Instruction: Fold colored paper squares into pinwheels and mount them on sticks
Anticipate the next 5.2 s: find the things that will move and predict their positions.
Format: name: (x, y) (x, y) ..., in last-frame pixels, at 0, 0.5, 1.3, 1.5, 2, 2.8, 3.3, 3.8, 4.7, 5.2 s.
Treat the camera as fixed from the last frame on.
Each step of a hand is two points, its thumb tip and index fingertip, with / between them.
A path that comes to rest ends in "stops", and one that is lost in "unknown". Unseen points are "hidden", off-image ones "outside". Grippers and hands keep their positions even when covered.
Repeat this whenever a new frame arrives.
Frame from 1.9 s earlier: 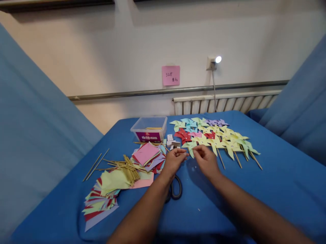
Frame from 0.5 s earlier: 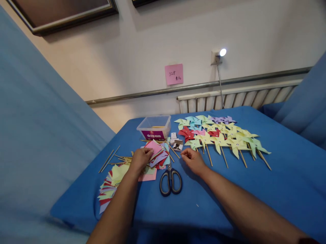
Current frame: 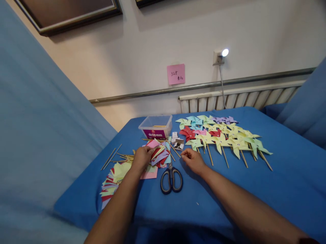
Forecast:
pink paper square (pinwheel): (153, 146) (147, 140) (176, 139) (180, 142) (189, 141) (182, 141) (182, 142) (176, 142) (181, 143) (181, 143)
left hand: (157, 149)/(155, 154) (146, 141)/(145, 142) (174, 139)/(172, 137) (180, 146)/(180, 146) (179, 145)/(179, 135) (180, 141)/(181, 140) (182, 142)/(182, 139) (179, 141)/(178, 139) (185, 145)/(185, 141) (186, 146)/(186, 141)
right hand: (182, 157)/(181, 157) (182, 157)/(181, 158) (188, 145)/(187, 150) (196, 139)/(184, 146) (192, 140)/(190, 138) (190, 144)/(189, 145) (188, 145)/(189, 146) (188, 152)/(183, 144) (187, 148)/(188, 151) (187, 149)/(189, 152)

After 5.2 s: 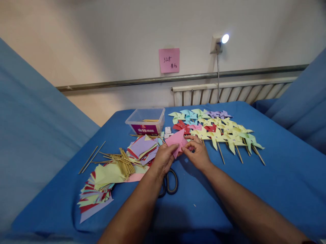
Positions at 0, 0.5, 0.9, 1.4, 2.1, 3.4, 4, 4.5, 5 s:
pink paper square (pinwheel): (177, 142) (177, 143) (177, 142) (177, 143) (184, 150) (185, 145) (175, 140) stops
left hand: (182, 145)/(182, 138) (183, 146)/(182, 139) (184, 146)/(183, 140) (184, 147)/(182, 142) (185, 152)/(184, 144) (185, 147)/(182, 148) (174, 142)/(172, 142) (175, 142)/(173, 142) (177, 143)/(174, 141)
right hand: (183, 148)/(184, 151) (183, 148)/(184, 151) (183, 148)/(184, 151) (183, 147)/(185, 148) (182, 150)/(183, 141) (184, 144)/(187, 140) (187, 147)/(189, 136) (182, 151)/(179, 147) (186, 152)/(179, 142)

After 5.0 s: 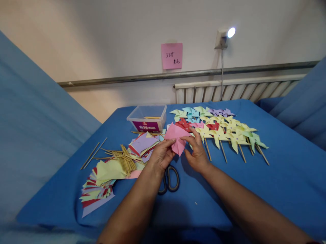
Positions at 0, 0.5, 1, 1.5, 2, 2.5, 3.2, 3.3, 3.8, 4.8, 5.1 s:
pink paper square (pinwheel): (177, 138) (179, 139) (179, 139) (178, 139) (178, 139) (179, 139) (180, 139) (180, 139) (181, 140) (181, 141) (183, 142)
left hand: (178, 140)/(176, 138) (180, 141)/(178, 139) (180, 141)/(176, 141) (180, 141)/(177, 139) (181, 142)/(177, 139) (180, 141)/(175, 139) (182, 142)/(176, 142) (182, 142)/(177, 142) (185, 143)/(180, 142) stops
right hand: (187, 150)/(180, 139) (187, 147)/(184, 139) (183, 147)/(181, 145) (183, 147)/(181, 144) (183, 149)/(180, 148) (184, 148)/(182, 147) (185, 147)/(186, 149) (186, 146)/(187, 148) (188, 144)/(189, 148) (187, 145)/(188, 149) (188, 143)/(191, 136)

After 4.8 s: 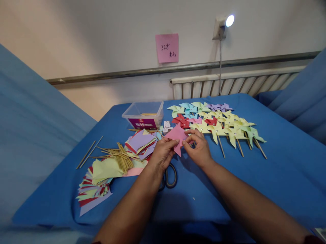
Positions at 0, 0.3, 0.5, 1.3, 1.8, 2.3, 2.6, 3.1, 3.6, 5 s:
pink paper square (pinwheel): (178, 138) (180, 138) (183, 141) (186, 140) (182, 141) (175, 136) (176, 137) (180, 139) stops
left hand: (181, 140)/(177, 141) (181, 141)/(176, 140) (184, 144)/(179, 139) (186, 142)/(184, 137) (182, 140)/(181, 136) (173, 136)/(171, 133) (174, 137)/(172, 133) (180, 140)/(177, 138) (182, 140)/(178, 136) (182, 141)/(178, 141)
right hand: (184, 142)/(185, 145) (185, 139)/(188, 133) (184, 140)/(187, 131) (186, 136)/(188, 132) (187, 137)/(187, 133) (183, 147)/(180, 133) (181, 148)/(176, 143) (183, 142)/(184, 146) stops

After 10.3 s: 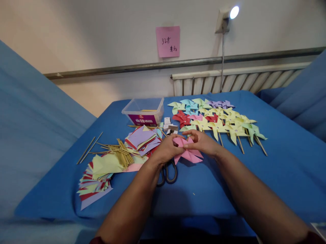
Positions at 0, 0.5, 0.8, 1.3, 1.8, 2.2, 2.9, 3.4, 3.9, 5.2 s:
pink paper square (pinwheel): (186, 150) (185, 151) (182, 138) (184, 137) (174, 133) (176, 134) (180, 135) (180, 136) (169, 129) (161, 125)
left hand: (186, 150)/(186, 140) (181, 152)/(183, 142) (182, 140)/(178, 131) (184, 137)/(180, 140) (175, 134)/(173, 133) (177, 136)/(175, 136) (181, 137)/(180, 136) (183, 138)/(180, 138) (172, 132)/(170, 132) (162, 127)/(161, 124)
right hand: (184, 146)/(183, 134) (183, 149)/(180, 139) (184, 136)/(186, 130) (184, 134)/(189, 131) (184, 143)/(180, 131) (180, 140)/(179, 141) (184, 137)/(185, 140) (184, 137)/(184, 140) (192, 130)/(191, 131) (169, 135)/(166, 133)

